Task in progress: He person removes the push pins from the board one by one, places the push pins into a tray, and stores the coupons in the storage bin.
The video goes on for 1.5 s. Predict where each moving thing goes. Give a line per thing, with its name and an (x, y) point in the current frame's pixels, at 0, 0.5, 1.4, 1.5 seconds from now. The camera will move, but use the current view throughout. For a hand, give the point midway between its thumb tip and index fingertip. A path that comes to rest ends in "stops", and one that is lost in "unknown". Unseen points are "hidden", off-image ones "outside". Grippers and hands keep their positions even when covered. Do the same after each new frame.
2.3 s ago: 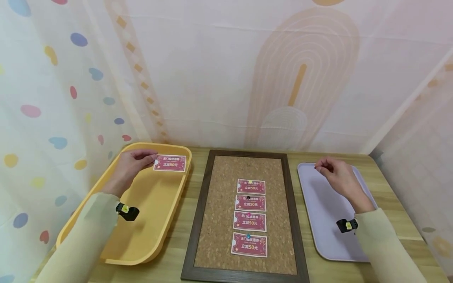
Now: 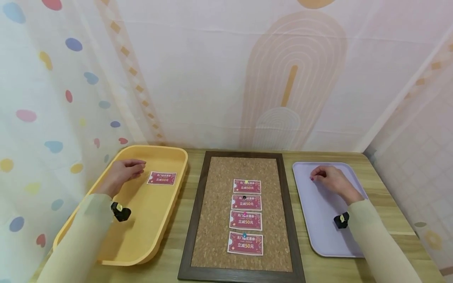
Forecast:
left hand: (136, 165) (153, 153) (198, 164) (203, 165)
right hand: (301, 177) (295, 169) (269, 166) (265, 166)

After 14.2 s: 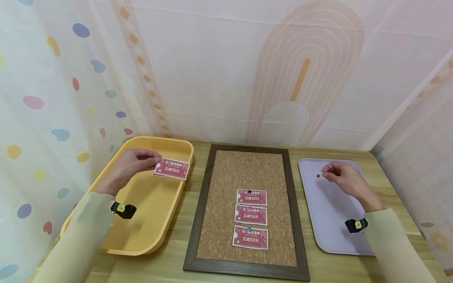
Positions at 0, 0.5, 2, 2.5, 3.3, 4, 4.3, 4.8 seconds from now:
pink coupon: (172, 168) (165, 173) (166, 180) stops
yellow push pin: (321, 173) (323, 176) (323, 182) (323, 184) hidden hidden hidden (323, 183)
left hand: (151, 159) (144, 164) (143, 173) (140, 173) (154, 156) (187, 162) (202, 168) (222, 178)
right hand: (311, 173) (313, 176) (312, 182) (312, 182) (305, 174) (289, 174) (279, 178) (263, 182)

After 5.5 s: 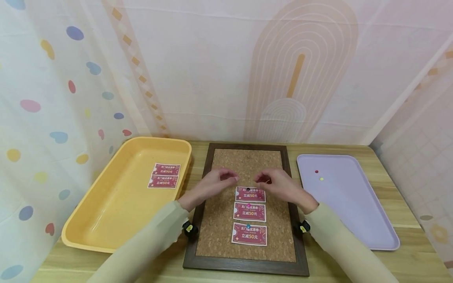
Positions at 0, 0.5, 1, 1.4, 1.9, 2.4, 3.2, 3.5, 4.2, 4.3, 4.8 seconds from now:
right hand: (245, 183) (240, 187) stops

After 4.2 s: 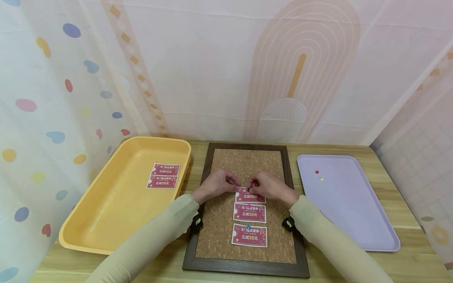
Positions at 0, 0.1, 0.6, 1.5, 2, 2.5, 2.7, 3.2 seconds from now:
pink coupon: (251, 195) (251, 195) (251, 195) (251, 195) (251, 195) (250, 192) (249, 190) (246, 185)
black push pin: (248, 189) (248, 190) (249, 189) (249, 189) (249, 189) (252, 184) (254, 181) (260, 176)
left hand: (229, 187) (229, 187) (229, 187) (229, 187) (229, 187) (229, 183) (230, 181) (225, 177)
right hand: (239, 189) (239, 189) (238, 190) (239, 190) (239, 189) (243, 183) (245, 180) (251, 175)

